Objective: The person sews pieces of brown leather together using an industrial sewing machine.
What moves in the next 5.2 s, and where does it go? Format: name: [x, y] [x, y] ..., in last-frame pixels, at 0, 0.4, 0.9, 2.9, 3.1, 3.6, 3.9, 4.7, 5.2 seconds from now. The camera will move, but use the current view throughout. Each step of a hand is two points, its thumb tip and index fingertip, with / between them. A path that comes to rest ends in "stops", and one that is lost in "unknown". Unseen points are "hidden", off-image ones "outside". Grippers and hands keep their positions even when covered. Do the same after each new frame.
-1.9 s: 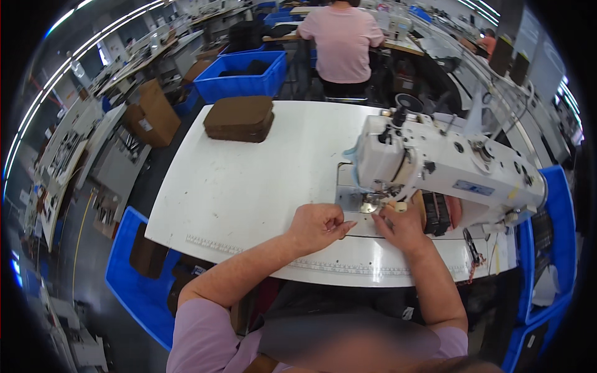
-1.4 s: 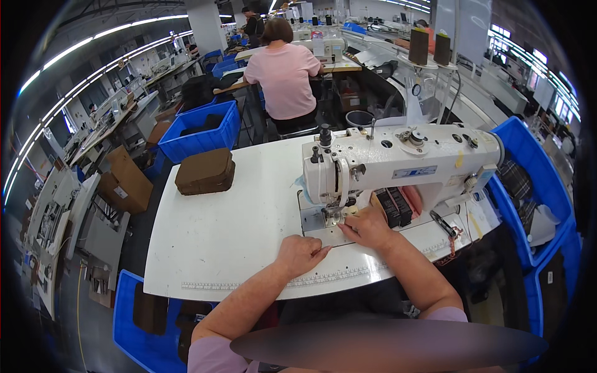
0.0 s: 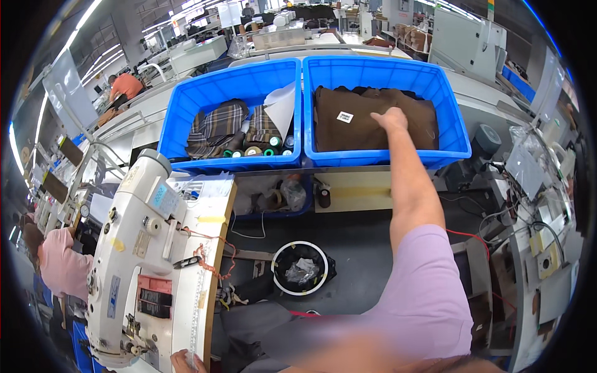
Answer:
loose pile of brown leather pieces: [371, 123] [351, 124] [340, 123] outside outside outside outside outside outside
brown leather panel with white label: [357, 118] [349, 115] [344, 110] outside outside outside outside outside outside
right hand: [374, 116]/[389, 117] [352, 121]/[371, 116] [367, 119]/[370, 115] outside outside outside outside outside outside

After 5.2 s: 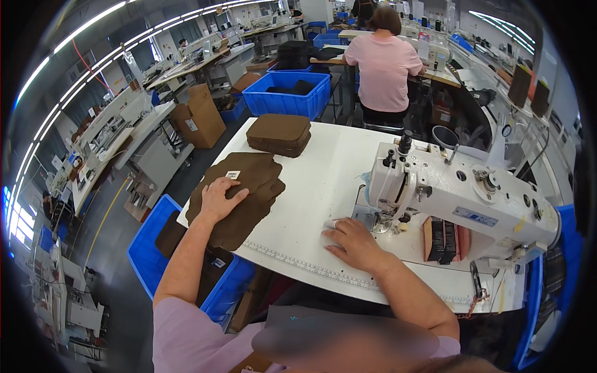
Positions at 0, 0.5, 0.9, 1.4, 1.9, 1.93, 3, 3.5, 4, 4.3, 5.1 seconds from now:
plain brown leather panel: [279, 129] [282, 129] [287, 129] [315, 176] [322, 244] [322, 245] [334, 237] [333, 228] [338, 227] stops
brown leather panel with white label: [233, 174] [233, 174] [233, 174] [233, 174] [233, 174] [233, 174] [233, 174] [233, 174] [235, 177] [239, 176] [316, 262]
left hand: [247, 195]/[236, 183] [287, 134]/[280, 130] [285, 133]/[282, 133] [311, 185]/[311, 184] [339, 258]/[346, 235] [342, 256]/[350, 232] [358, 249]/[371, 225] [360, 245]/[372, 221] [272, 193]/[268, 179] [239, 195]/[237, 187] [332, 302]/[337, 291]
right hand: [329, 248]/[328, 234] [331, 248]/[329, 236] [333, 248]/[332, 237] [338, 240]/[338, 227] [356, 270]/[359, 257] [357, 273]/[360, 258] [369, 257]/[373, 243] [372, 253]/[375, 239] [383, 252]/[384, 244] [385, 248]/[386, 241] [353, 261]/[349, 261]

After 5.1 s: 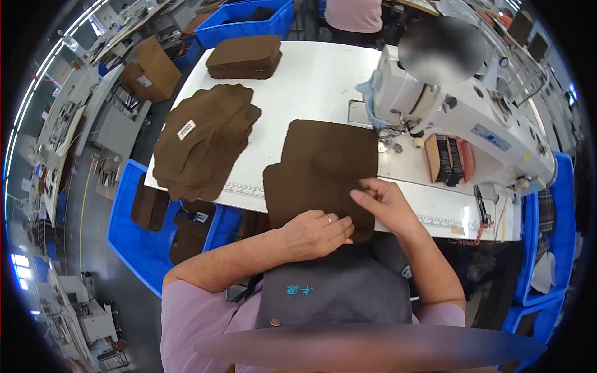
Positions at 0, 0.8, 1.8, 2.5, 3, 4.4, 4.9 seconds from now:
brown leather panel with white label: [315, 194] [356, 227] [366, 219] [369, 216] [371, 218] [330, 182] [333, 165]
left hand: [341, 239]/[347, 225] [345, 224]/[342, 218] [355, 193]/[354, 188] [355, 197]/[355, 180] [348, 200]/[345, 191] [349, 152]/[348, 147] [363, 153]/[361, 149]
right hand: [358, 188]/[351, 189] [372, 222]/[380, 208] [370, 204]/[377, 198] [382, 201]/[389, 202] [389, 202]/[394, 202] [369, 204]/[371, 182] [377, 192]/[373, 184]

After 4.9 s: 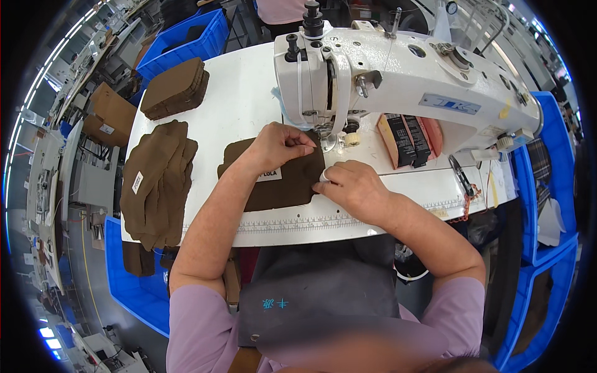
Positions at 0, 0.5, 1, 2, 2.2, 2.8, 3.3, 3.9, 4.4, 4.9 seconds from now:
plain brown leather panel: [239, 149] [239, 149] [239, 149] [239, 149] [239, 149] [253, 138] [252, 134] [258, 134] stops
brown leather panel with white label: [272, 181] [275, 178] [275, 178] [275, 179] [272, 177] [267, 167] stops
left hand: [308, 154]/[306, 149] [311, 148]/[307, 136] [311, 147]/[303, 130] [310, 146]/[302, 135] [309, 150]/[305, 143] [313, 161]/[312, 142] [311, 161]/[310, 143] [304, 183]/[303, 183] [306, 183]/[306, 171] [304, 185]/[307, 180]
right hand: [330, 195]/[321, 188] [333, 191]/[323, 183] [332, 187]/[323, 180] [333, 190]/[324, 181] [334, 190]/[326, 182] [331, 184]/[324, 176] stops

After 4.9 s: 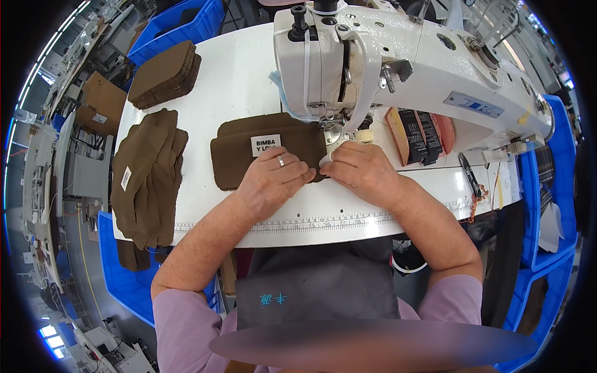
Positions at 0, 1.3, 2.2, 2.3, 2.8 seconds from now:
plain brown leather panel: [255, 123] [254, 123] [246, 109] [245, 107] [252, 132]
brown leather panel with white label: [266, 159] [265, 158] [265, 137] [264, 136] [275, 167]
left hand: [305, 179]/[309, 174] [304, 177]/[312, 169] [300, 162]/[313, 157] [300, 159]/[313, 154] [309, 157]/[313, 136]
right hand: [333, 178]/[328, 171] [334, 182]/[329, 173] [332, 168]/[330, 157] [333, 165]/[331, 154] [333, 156]/[331, 138]

